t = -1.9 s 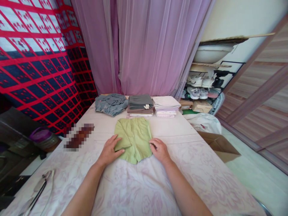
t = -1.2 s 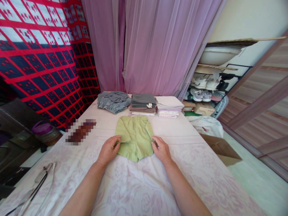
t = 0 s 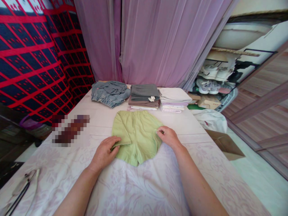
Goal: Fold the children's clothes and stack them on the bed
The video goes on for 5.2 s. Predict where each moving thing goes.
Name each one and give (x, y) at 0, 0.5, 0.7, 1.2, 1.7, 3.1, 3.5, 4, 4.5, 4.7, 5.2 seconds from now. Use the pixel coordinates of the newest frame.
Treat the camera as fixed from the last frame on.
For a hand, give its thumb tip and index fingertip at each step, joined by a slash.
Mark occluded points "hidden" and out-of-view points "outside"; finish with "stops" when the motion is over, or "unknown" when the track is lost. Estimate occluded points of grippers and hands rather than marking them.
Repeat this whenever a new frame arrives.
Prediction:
light green children's shorts: (136, 136) (137, 136) (138, 136) (135, 136) (136, 136) (134, 135) (136, 133) (135, 132) (134, 131) (134, 130) (135, 129)
left hand: (118, 146)/(121, 140) (120, 146)/(121, 138) (120, 146)/(121, 139) (120, 147)/(122, 139) (119, 145)/(121, 138) (143, 135)/(145, 130) (136, 163)/(141, 152) (131, 163)/(139, 152) (129, 163)/(139, 147) (129, 158)/(138, 144) (138, 144)/(138, 144)
right hand: (158, 132)/(158, 133) (162, 130)/(165, 137) (166, 137)/(161, 134) (151, 140)/(146, 127) (154, 131)/(150, 130) (157, 144)/(156, 143) (155, 141)/(153, 141) (144, 164)/(139, 152) (145, 151)/(139, 150) (143, 147)/(138, 148) (166, 150)/(158, 142)

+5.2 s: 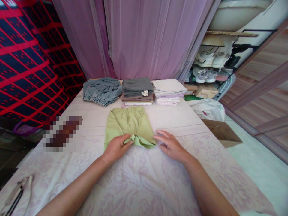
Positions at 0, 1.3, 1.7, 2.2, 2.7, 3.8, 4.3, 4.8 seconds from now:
left hand: (132, 142)/(133, 142) (129, 130)/(128, 131) (127, 131)/(128, 129) (105, 151)/(107, 143) (111, 134)/(112, 134) (110, 134)/(108, 126) (109, 133)/(106, 134) (108, 133)/(105, 137)
right hand: (162, 144)/(153, 138) (138, 133)/(137, 133) (132, 132)/(131, 134) (133, 132)/(132, 134) (129, 131)/(131, 129) (131, 128)/(132, 130) (129, 133)/(130, 135) (133, 130)/(131, 132)

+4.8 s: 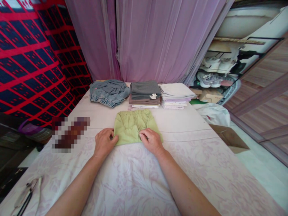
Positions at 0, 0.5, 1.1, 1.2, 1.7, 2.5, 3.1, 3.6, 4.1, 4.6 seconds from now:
left hand: (116, 136)/(113, 139) (132, 146)/(136, 137) (129, 137)/(129, 136) (127, 135)/(127, 131) (118, 134)/(119, 129) (118, 139)/(116, 136) (118, 138)/(117, 137) (119, 137)/(118, 134) (121, 145)/(119, 145) (121, 147)/(118, 150)
right hand: (142, 134)/(140, 136) (160, 136)/(159, 133) (158, 133)/(157, 131) (157, 133)/(157, 131) (161, 130)/(158, 131) (154, 135)/(152, 136) (154, 135)/(152, 136) (154, 135)/(152, 136) (154, 135)/(152, 136) (158, 133)/(155, 132)

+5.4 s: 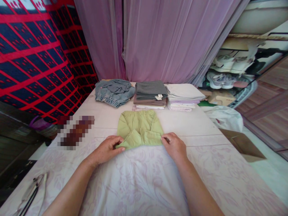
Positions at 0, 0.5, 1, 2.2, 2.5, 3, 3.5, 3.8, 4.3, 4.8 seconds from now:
left hand: (125, 148)/(122, 148) (124, 147)/(122, 150) (123, 136)/(121, 132) (125, 136)/(122, 132) (124, 136)/(122, 132) (120, 135)/(117, 128) (119, 136)/(118, 130) (118, 136)/(117, 128) (118, 131)/(117, 125) (113, 130)/(118, 122)
right hand: (163, 138)/(162, 138) (163, 137)/(163, 137) (164, 135)/(164, 129) (141, 135)/(141, 130) (142, 131)/(142, 133) (145, 133)/(144, 132) (142, 137)/(139, 134) (139, 139)/(138, 133) (126, 141)/(125, 129) (128, 145)/(122, 135)

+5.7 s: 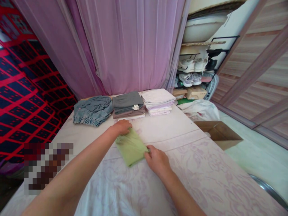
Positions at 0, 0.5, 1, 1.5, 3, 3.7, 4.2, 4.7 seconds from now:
light green children's shorts: (131, 146) (129, 141) (127, 152) (125, 150) (126, 153) stops
left hand: (128, 132)/(132, 129) (120, 129)/(124, 126) (110, 169)/(113, 165) (137, 160)/(138, 156) (145, 157)/(143, 143) (145, 157)/(141, 141) (144, 157)/(142, 141) (146, 157)/(145, 144)
right hand: (147, 151)/(147, 149) (147, 142)/(146, 142) (153, 157)/(145, 159) (147, 158)/(143, 156) (143, 131)/(142, 132) (146, 137)/(141, 134) (144, 136)/(139, 135) (143, 133)/(139, 130)

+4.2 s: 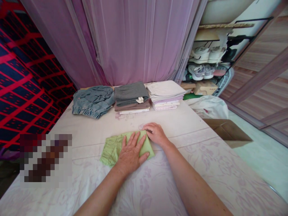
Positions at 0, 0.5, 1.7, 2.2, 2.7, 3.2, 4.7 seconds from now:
light green children's shorts: (126, 148) (127, 148) (129, 147) (111, 148) (112, 151) (112, 150) (130, 136)
left hand: (147, 154)/(145, 137) (149, 154)/(148, 140) (133, 154)/(129, 136) (104, 138)/(114, 135) (110, 141)/(113, 130) (108, 140)/(110, 132) (119, 140)/(116, 125)
right hand: (147, 132)/(142, 131) (147, 128)/(142, 125) (142, 147)/(143, 146) (106, 156)/(106, 151) (108, 148)/(107, 145) (106, 153)/(108, 142) (134, 129)/(136, 129)

